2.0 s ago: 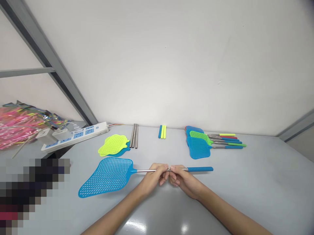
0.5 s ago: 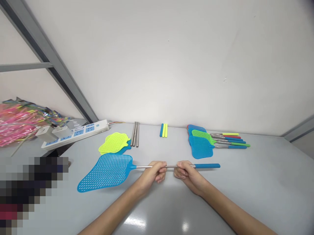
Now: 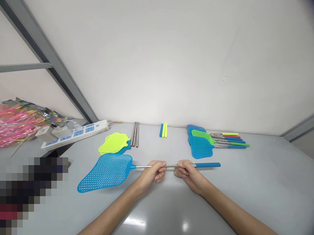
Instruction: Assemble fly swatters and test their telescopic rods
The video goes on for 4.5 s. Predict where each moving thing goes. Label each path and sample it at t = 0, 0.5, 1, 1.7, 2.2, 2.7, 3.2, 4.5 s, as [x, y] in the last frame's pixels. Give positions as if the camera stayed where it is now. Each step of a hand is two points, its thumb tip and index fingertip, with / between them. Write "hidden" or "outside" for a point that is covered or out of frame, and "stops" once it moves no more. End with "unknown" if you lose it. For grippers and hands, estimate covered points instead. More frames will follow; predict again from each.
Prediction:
blue telescopic fly swatter: [144, 167] [144, 165] [143, 165] [143, 163] [144, 168] [141, 173] [143, 174] [144, 168]
left hand: [167, 162]/[160, 173] [166, 161]/[159, 171] [166, 159]/[159, 171] [164, 159]/[159, 172] [172, 165]/[172, 180] [172, 169]/[173, 188] [173, 168]/[169, 185] [169, 165]/[160, 177]
right hand: [178, 163]/[188, 172] [178, 162]/[188, 172] [179, 160]/[187, 173] [180, 159]/[179, 175] [175, 166]/[175, 180] [173, 170]/[180, 183] [176, 170]/[184, 177] [178, 166]/[187, 174]

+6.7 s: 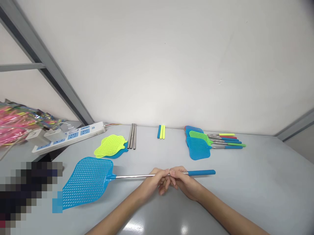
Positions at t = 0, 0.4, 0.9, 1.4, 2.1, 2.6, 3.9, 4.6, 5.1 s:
left hand: [169, 169]/[175, 189] [171, 169]/[175, 190] [171, 169]/[174, 189] [170, 169]/[175, 189] [170, 169]/[175, 189] [170, 168]/[176, 189] [169, 169]/[170, 190] [170, 169]/[171, 189] [170, 169]/[161, 182]

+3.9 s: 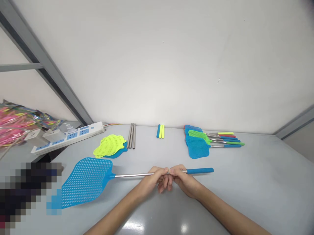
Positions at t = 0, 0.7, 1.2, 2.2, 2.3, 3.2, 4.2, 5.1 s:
blue telescopic fly swatter: [134, 175] [135, 175] [137, 174] [139, 164] [139, 164] [137, 160] [133, 157] [146, 157]
left hand: [168, 168]/[169, 188] [169, 167]/[170, 188] [170, 167]/[160, 180] [162, 161]/[152, 172] [161, 160]/[152, 171] [156, 157]/[145, 166] [151, 155]/[140, 163] [147, 154]/[136, 162]
right hand: [170, 170]/[171, 187] [171, 170]/[173, 186] [172, 170]/[181, 180] [177, 163]/[185, 172] [177, 162]/[185, 172] [180, 160]/[189, 169] [183, 157]/[192, 167] [185, 156]/[194, 165]

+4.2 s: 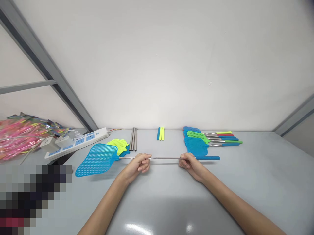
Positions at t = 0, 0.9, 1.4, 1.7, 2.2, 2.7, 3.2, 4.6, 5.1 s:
blue telescopic fly swatter: [134, 158] [147, 157] [146, 156] [146, 156] [144, 156] [134, 161] [119, 167] [116, 171] [117, 168]
left hand: [151, 155]/[141, 163] [147, 154]/[137, 162] [144, 153]/[135, 161] [144, 153]/[134, 161] [149, 153]/[143, 163] [156, 156]/[151, 167] [165, 162]/[162, 180] [165, 164]/[157, 175] [162, 162]/[154, 173]
right hand: [181, 156]/[189, 165] [183, 155]/[191, 164] [185, 153]/[194, 161] [185, 153]/[194, 161] [185, 153]/[190, 163] [178, 157]/[179, 168] [171, 162]/[172, 176] [172, 165]/[182, 172] [174, 163]/[184, 170]

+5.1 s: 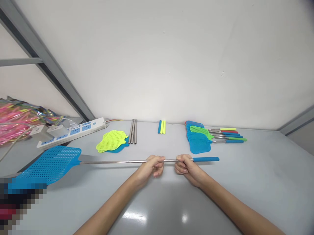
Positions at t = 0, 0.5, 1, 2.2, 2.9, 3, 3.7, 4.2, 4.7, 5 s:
blue telescopic fly swatter: [115, 162] [115, 159] [116, 158] [118, 167] [124, 155] [125, 155] [124, 160] [122, 163] [127, 157] [129, 158]
left hand: [164, 157]/[155, 168] [162, 155]/[152, 165] [159, 153]/[149, 163] [174, 156]/[169, 177] [173, 157]/[165, 167] [172, 157]/[165, 166] [172, 156]/[166, 165] [173, 153]/[169, 167] [175, 155]/[166, 169] [175, 155]/[166, 169]
right hand: [177, 158]/[187, 165] [179, 155]/[189, 162] [182, 155]/[191, 161] [178, 154]/[184, 171] [176, 155]/[184, 170] [176, 155]/[184, 170] [176, 154]/[184, 166] [179, 150]/[186, 164] [182, 155]/[192, 166] [187, 156]/[197, 167]

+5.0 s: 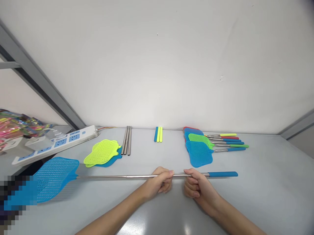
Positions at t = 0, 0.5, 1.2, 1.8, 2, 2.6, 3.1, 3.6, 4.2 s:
blue telescopic fly swatter: [120, 177] [120, 178] [118, 172] [118, 170] [119, 169] [115, 169] [113, 170] [108, 171] [100, 180]
left hand: [173, 171]/[163, 189] [168, 171]/[156, 184] [160, 168]/[148, 178] [157, 167]/[145, 176] [158, 166]/[146, 176] [159, 164]/[149, 178] [162, 166]/[151, 180] [162, 165]/[155, 186] [170, 172]/[167, 192]
right hand: [187, 170]/[198, 183] [192, 170]/[204, 182] [194, 167]/[206, 179] [194, 165]/[205, 177] [194, 164]/[205, 178] [196, 163]/[205, 179] [192, 165]/[198, 182] [192, 165]/[196, 183] [188, 169]/[192, 188]

